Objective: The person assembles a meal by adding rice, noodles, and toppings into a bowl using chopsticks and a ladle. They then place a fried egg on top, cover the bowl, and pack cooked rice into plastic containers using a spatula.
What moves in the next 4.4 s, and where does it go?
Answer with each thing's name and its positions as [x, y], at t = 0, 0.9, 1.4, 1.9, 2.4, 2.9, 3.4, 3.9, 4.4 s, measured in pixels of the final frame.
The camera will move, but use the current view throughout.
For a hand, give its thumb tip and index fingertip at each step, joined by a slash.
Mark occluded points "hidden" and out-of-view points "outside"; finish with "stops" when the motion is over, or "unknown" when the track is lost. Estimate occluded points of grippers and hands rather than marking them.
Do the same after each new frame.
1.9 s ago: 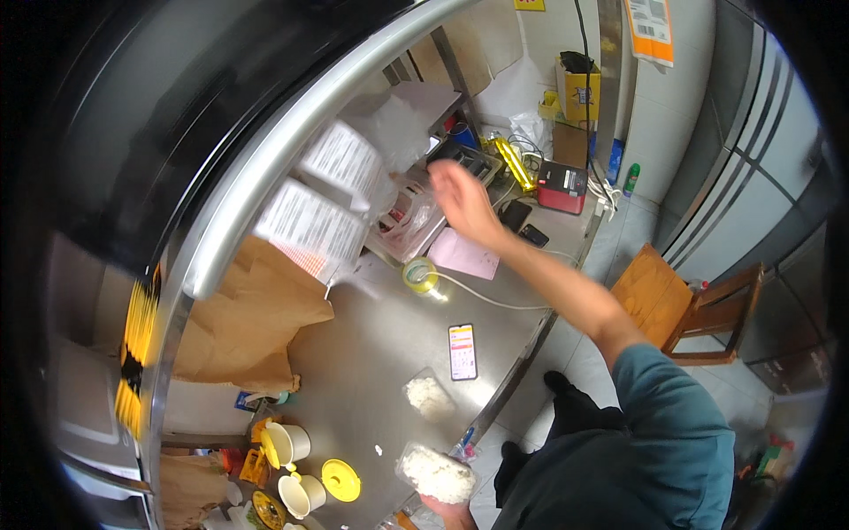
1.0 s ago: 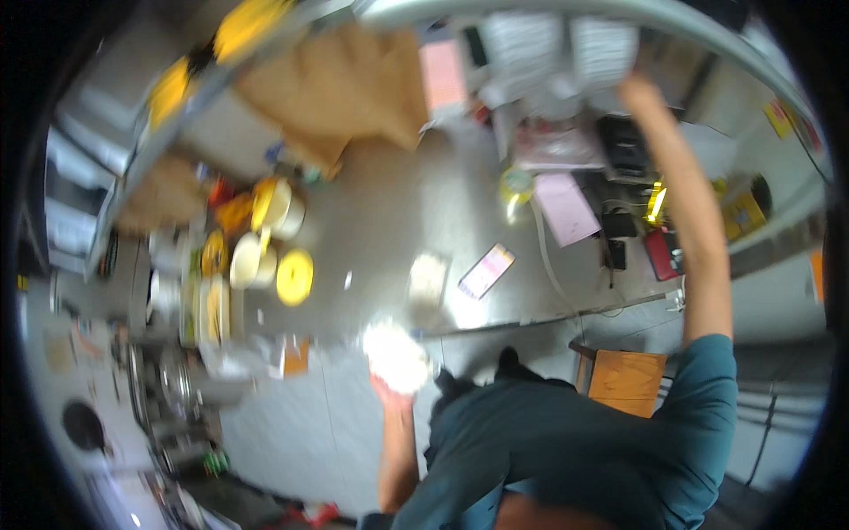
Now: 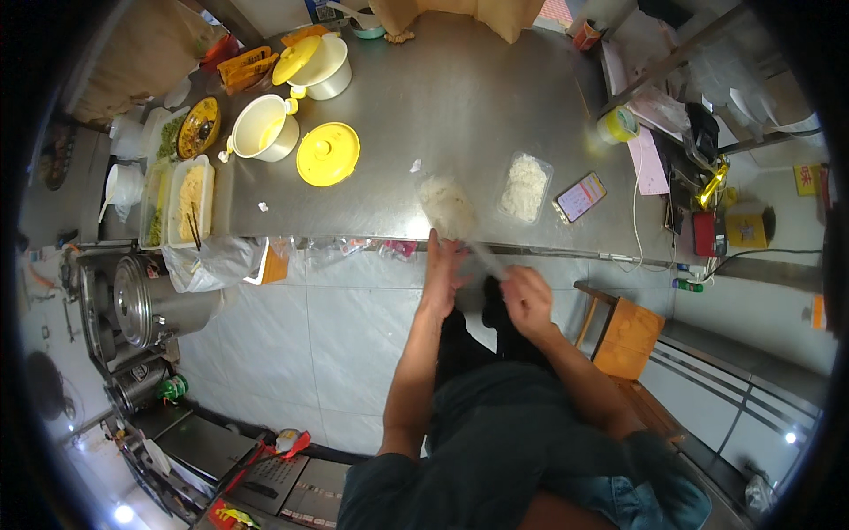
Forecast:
clear plastic lid: [486, 258] [461, 291] [441, 287] [441, 280] [439, 195] [441, 192] [451, 189] [448, 189] [444, 196]
clear plastic lid: [484, 260] [457, 293] [438, 290] [414, 283] [464, 306] [426, 301] [401, 298] [418, 218] [414, 221]
left hand: [443, 241]/[434, 232] [443, 289]/[430, 273] [426, 287]/[437, 291] [391, 285]/[398, 279] [441, 291]/[447, 278] [403, 290]/[407, 281] [380, 265]/[386, 263] [427, 178]/[427, 175] [422, 180]/[422, 180]
right hand: [503, 284]/[509, 274] [454, 309]/[454, 276] [438, 302]/[450, 265] [436, 293]/[442, 262] [428, 197]/[462, 179] [435, 218]/[464, 179] [441, 218]/[480, 183] [438, 217]/[475, 182] [434, 224]/[469, 182]

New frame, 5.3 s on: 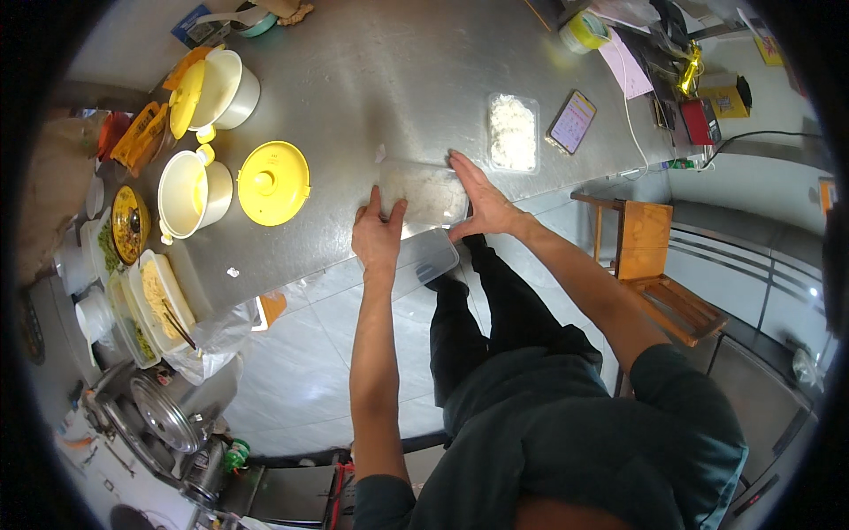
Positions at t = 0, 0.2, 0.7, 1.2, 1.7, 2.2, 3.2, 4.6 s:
clear plastic container of rice: [427, 195] [426, 188] [423, 190] [421, 193] [414, 195] [414, 178] [397, 168] [397, 168]
clear plastic lid: [424, 192] [423, 186] [422, 188] [420, 192] [414, 194] [414, 177] [395, 167] [395, 167]
clear plastic lid: [423, 258] [428, 256] [426, 257] [418, 256] [414, 264] [391, 324] [505, 133] [509, 148]
left hand: [401, 204]/[377, 191] [406, 201]/[377, 187] [404, 202]/[377, 184] [406, 201]/[376, 182] [390, 207]/[381, 189] [363, 274]/[376, 272] [478, 122]/[477, 132] [523, 185]/[484, 123]
right hand: [454, 231]/[459, 156] [446, 219]/[476, 165] [462, 188]/[458, 190] [467, 190]/[457, 163] [416, 230]/[386, 182] [391, 214]/[376, 167] [533, 127]/[532, 131] [532, 151]/[537, 139]

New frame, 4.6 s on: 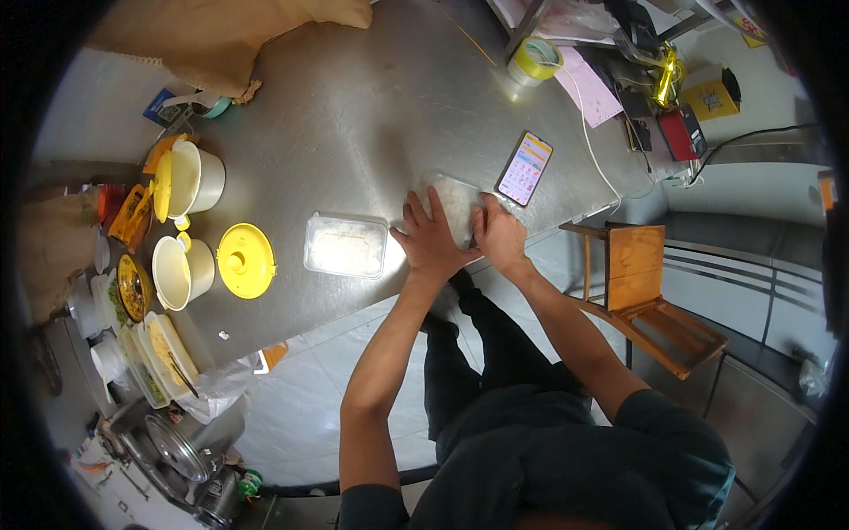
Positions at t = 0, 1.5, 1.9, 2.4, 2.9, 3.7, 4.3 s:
clear plastic container of rice: [455, 213] [439, 234] [437, 236] [438, 248] [442, 244] [453, 244] [334, 265]
clear plastic lid: [455, 211] [440, 230] [438, 232] [439, 244] [445, 238] [456, 239] [334, 261]
left hand: [472, 247]/[425, 189] [456, 268]/[413, 216] [459, 262]/[412, 222] [457, 259]/[416, 234] [407, 264]/[411, 260] [453, 240]/[432, 218] [363, 347]/[358, 340]
right hand: [480, 210]/[486, 195] [449, 208]/[438, 191] [446, 230]/[443, 193] [436, 234]/[422, 209] [440, 279]/[407, 222] [470, 267]/[438, 213] [359, 287]/[335, 228]

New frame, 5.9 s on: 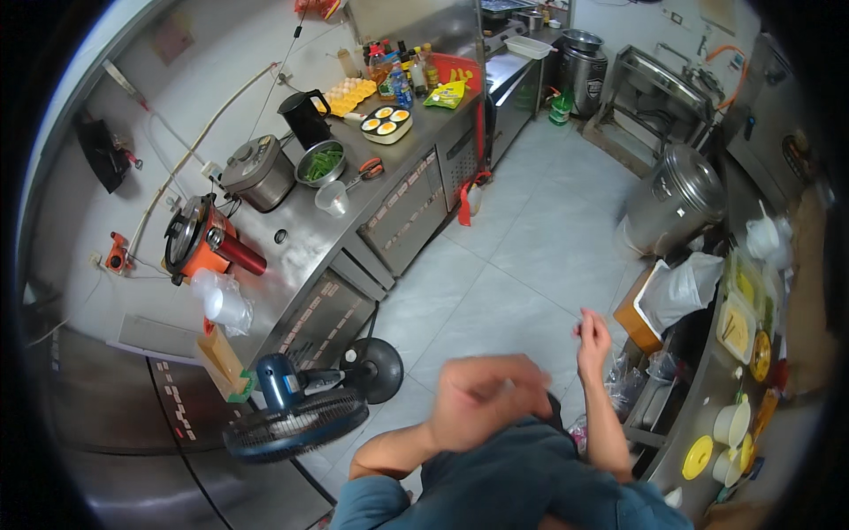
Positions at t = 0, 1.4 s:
left hand: [528, 387]/[546, 382] [394, 277]/[395, 278]
right hand: [588, 319]/[583, 314] [395, 110]/[394, 112]

